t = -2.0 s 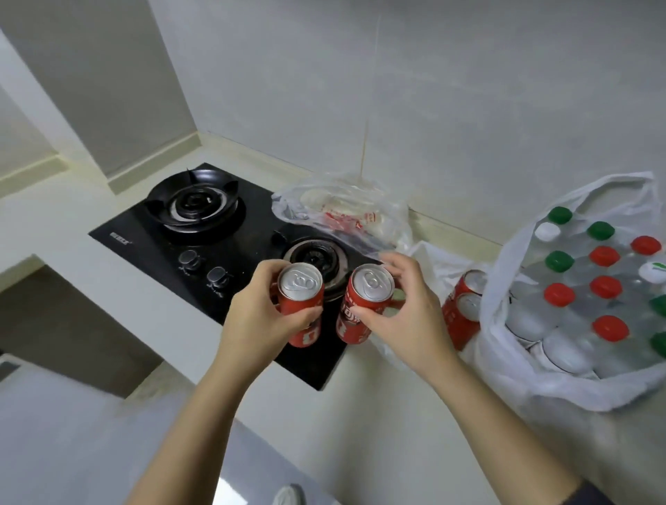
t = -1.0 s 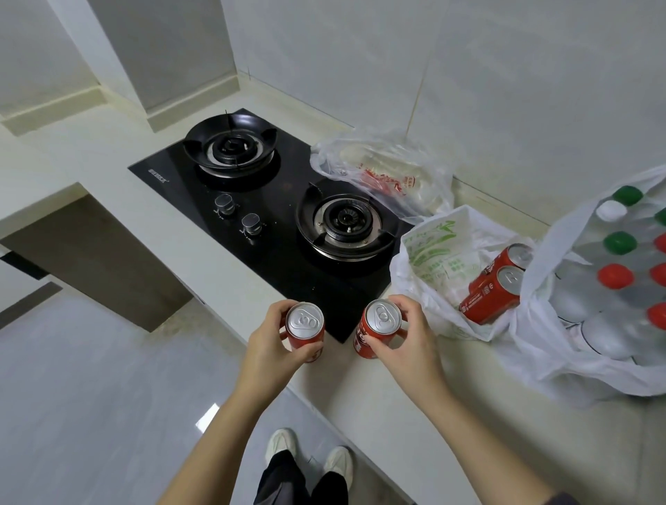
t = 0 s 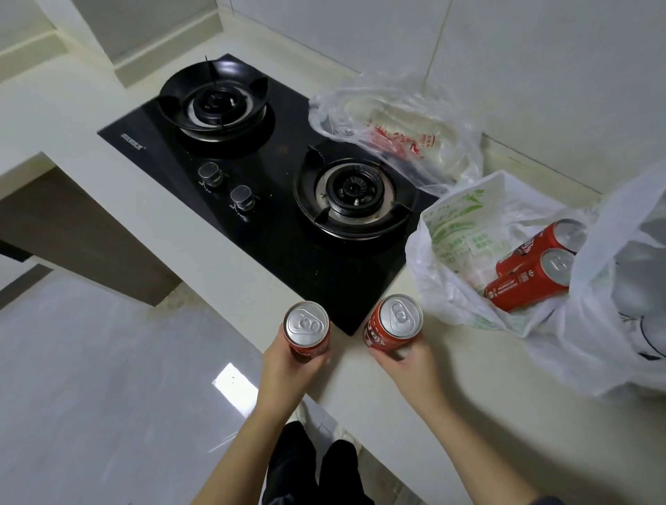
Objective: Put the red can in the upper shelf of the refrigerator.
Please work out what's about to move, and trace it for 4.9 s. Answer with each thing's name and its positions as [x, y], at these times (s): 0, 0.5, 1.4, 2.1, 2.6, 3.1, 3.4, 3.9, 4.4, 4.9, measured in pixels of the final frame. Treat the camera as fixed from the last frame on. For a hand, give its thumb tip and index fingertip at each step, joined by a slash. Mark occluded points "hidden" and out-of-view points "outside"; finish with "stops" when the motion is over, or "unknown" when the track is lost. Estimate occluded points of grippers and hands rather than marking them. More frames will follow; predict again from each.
red cola can: [307, 331] [310, 205] hidden hidden hidden hidden hidden hidden hidden hidden
red cola can: [392, 324] [450, 199] hidden hidden hidden hidden hidden hidden hidden hidden
left hand: [326, 355]/[311, 329] [357, 257]/[323, 204] unknown
right hand: [371, 353]/[384, 333] [386, 256]/[433, 198] unknown

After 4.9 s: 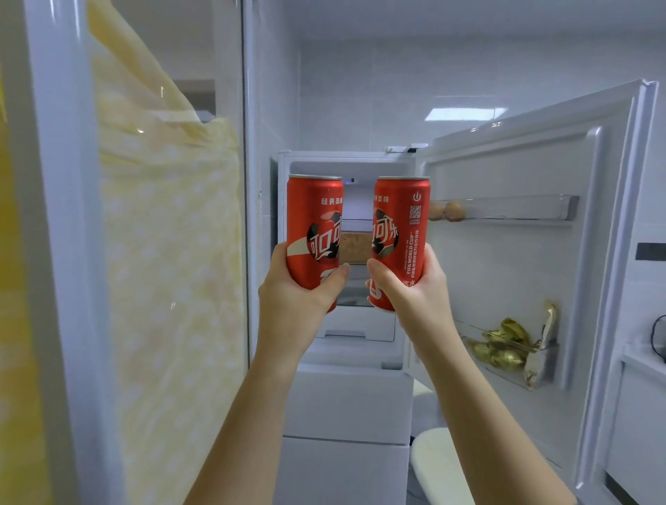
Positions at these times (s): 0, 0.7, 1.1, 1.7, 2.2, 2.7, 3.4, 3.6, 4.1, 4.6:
red cola can: [314, 241] [331, 236] [318, 219] [327, 215] [330, 200] [325, 196] [332, 200] [331, 201] [327, 201] [316, 200]
red cola can: [399, 242] [379, 241] [358, 224] [359, 219] [363, 202] [367, 193] [362, 201] [359, 202] [349, 202] [328, 201]
left hand: [348, 263]/[313, 236] [351, 252]/[329, 237] [331, 230]/[316, 218] [337, 222]/[325, 216] [339, 205]/[328, 200] [334, 199]/[323, 196] [340, 204]/[330, 201] [340, 205]/[328, 201] [335, 208]/[323, 202] [322, 207]/[310, 199]
right hand: [366, 260]/[390, 243] [361, 253]/[377, 240] [348, 235]/[360, 226] [350, 224]/[362, 217] [354, 204]/[366, 203] [358, 194]/[371, 195] [354, 205]/[369, 200] [351, 207]/[366, 202] [340, 208]/[351, 205] [321, 208]/[330, 204]

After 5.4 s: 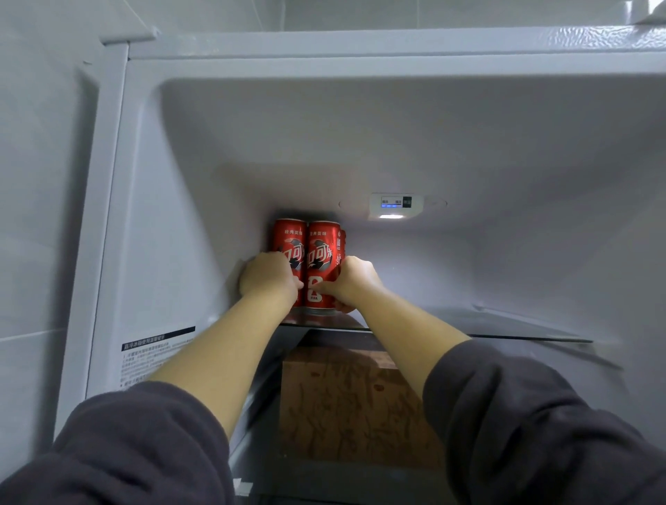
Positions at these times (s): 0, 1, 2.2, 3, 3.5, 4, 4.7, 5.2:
red cola can: [289, 260] [263, 280] hidden hidden hidden hidden hidden hidden
red cola can: [324, 264] [303, 282] hidden hidden hidden hidden hidden hidden
left hand: [302, 280]/[273, 264] [364, 430]/[310, 359] unknown
right hand: [309, 282]/[332, 267] [431, 414]/[455, 339] unknown

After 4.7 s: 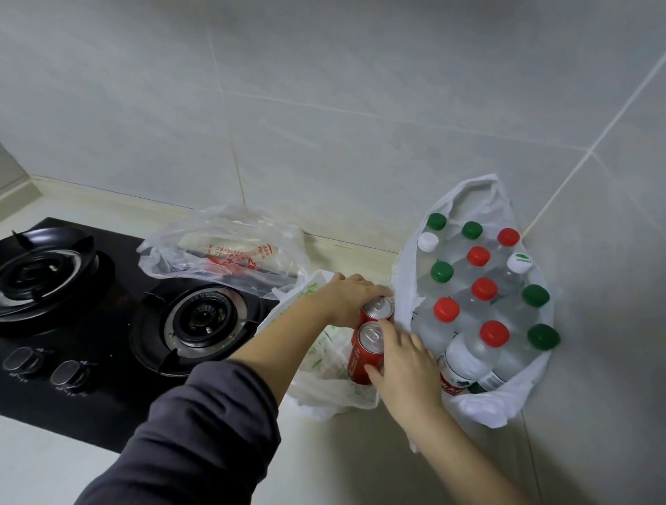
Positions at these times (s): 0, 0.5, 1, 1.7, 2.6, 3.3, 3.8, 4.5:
red cola can: [375, 314] [346, 318] [254, 302] [150, 484] [152, 498] [177, 485] [141, 453] outside
red cola can: [366, 352] [365, 353] [320, 326] [230, 450] [242, 465] [268, 444] [241, 410] outside
left hand: [364, 320]/[388, 291] [350, 324]/[347, 289] [266, 320]/[233, 266] outside/[121, 461] outside/[118, 485] outside/[159, 484] [161, 492]/[130, 464] outside
right hand: [366, 367]/[380, 323] [359, 346]/[384, 306] [299, 330]/[350, 262] [207, 468]/[240, 385] [223, 486]/[254, 416] [237, 492]/[265, 441] [200, 459]/[228, 418] outside

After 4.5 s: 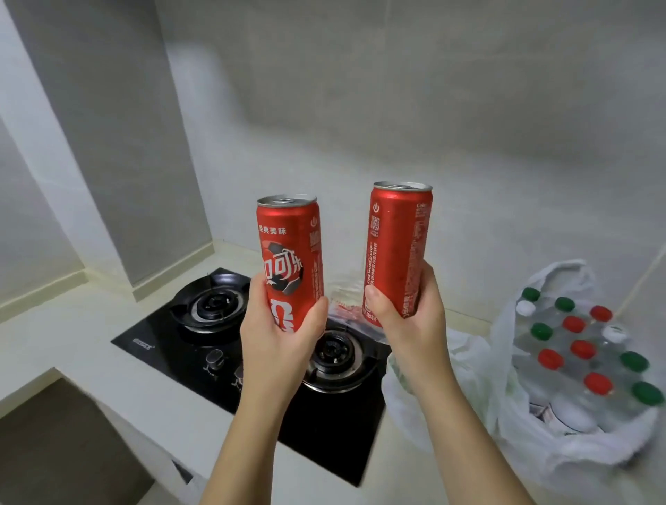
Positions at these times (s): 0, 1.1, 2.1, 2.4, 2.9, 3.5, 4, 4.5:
red cola can: [396, 253] [23, 241] hidden hidden hidden hidden hidden hidden
right hand: [363, 290]/[389, 255] outside/[4, 254] unknown

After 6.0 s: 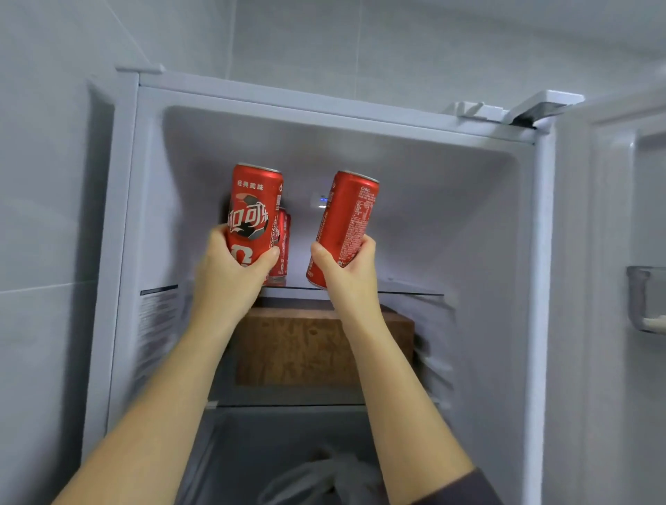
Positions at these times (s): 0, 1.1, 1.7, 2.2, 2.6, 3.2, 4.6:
red cola can: [253, 222] [241, 234] [238, 230] [235, 230] [233, 232] [231, 231] hidden
red cola can: [341, 229] [292, 239] [277, 240] [268, 240] [266, 241] [266, 241] hidden
left hand: [278, 244]/[235, 225] [266, 255]/[230, 242] [251, 258]/[212, 227] [240, 259]/[213, 217] [236, 271]/[217, 237] [243, 259]/[218, 239] outside/[500, 452]
right hand: [312, 238]/[345, 228] [270, 253]/[305, 240] [270, 255]/[295, 250] [264, 256]/[281, 251] [263, 257]/[283, 253] [261, 260]/[282, 263] outside

